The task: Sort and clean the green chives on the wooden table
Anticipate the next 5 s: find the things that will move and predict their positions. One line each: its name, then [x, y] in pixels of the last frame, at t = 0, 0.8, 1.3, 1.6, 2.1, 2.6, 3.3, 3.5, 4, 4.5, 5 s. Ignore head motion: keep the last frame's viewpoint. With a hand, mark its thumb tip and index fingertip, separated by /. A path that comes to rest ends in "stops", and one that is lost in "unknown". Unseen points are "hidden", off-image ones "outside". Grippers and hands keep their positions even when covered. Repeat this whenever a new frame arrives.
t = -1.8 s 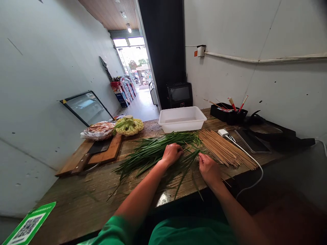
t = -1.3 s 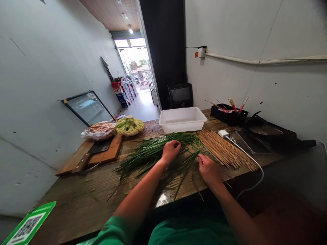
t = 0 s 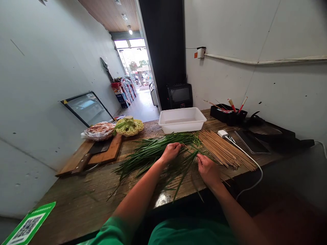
left hand: [181, 145]/[183, 150] [181, 144]/[182, 150] [183, 147]/[183, 153] [187, 150]/[189, 151] [181, 152]/[180, 153] [179, 151]/[180, 152] [179, 144]/[181, 145] [179, 143]/[180, 145] [180, 144]/[181, 143] [182, 146]/[183, 148] [179, 146]/[181, 145]

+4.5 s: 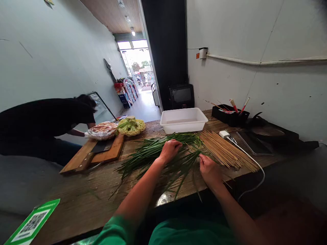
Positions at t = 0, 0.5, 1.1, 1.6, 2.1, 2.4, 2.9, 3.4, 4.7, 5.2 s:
left hand: [183, 147]/[184, 148] [180, 146]/[182, 146] [180, 141]/[183, 145] [182, 145]/[185, 148] [182, 145]/[185, 147] [189, 154]/[194, 155] [177, 151]/[177, 152] [180, 148]/[183, 145] [181, 145]/[183, 143] [178, 145]/[179, 147]

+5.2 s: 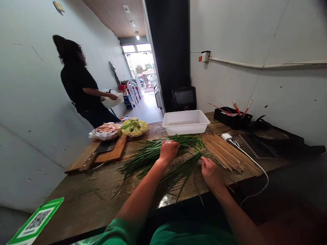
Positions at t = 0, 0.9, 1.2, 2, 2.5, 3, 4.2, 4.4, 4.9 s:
left hand: [181, 147]/[181, 148] [181, 149]/[180, 149] [183, 153]/[183, 151] [182, 147]/[185, 146] [182, 146]/[185, 146] [185, 148]/[187, 147] [184, 153]/[184, 154] [184, 151]/[185, 152] [181, 148]/[183, 148]

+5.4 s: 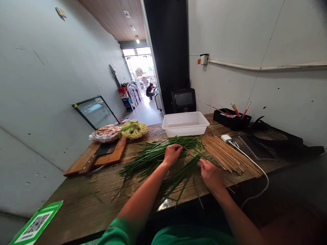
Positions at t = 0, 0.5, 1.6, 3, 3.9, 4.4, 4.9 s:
left hand: [182, 148]/[183, 149] [182, 148]/[184, 148] [180, 149]/[181, 149] [183, 149]/[184, 150] [184, 156]/[182, 156] [182, 150]/[184, 149] [182, 149]/[185, 148]

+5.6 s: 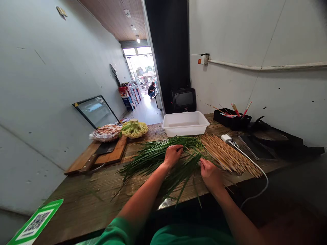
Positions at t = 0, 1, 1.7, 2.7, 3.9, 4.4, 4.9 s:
left hand: [182, 149]/[185, 147] [179, 155]/[178, 154] [179, 148]/[180, 148] [179, 151]/[180, 150] [181, 149]/[183, 150] stops

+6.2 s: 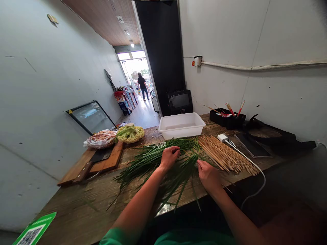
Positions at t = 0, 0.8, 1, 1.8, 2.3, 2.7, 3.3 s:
left hand: [179, 151]/[181, 149] [179, 151]/[181, 149] [179, 151]/[181, 150] [189, 159]/[192, 158] [174, 159]/[177, 160] [174, 157]/[177, 156] [175, 152]/[177, 152]

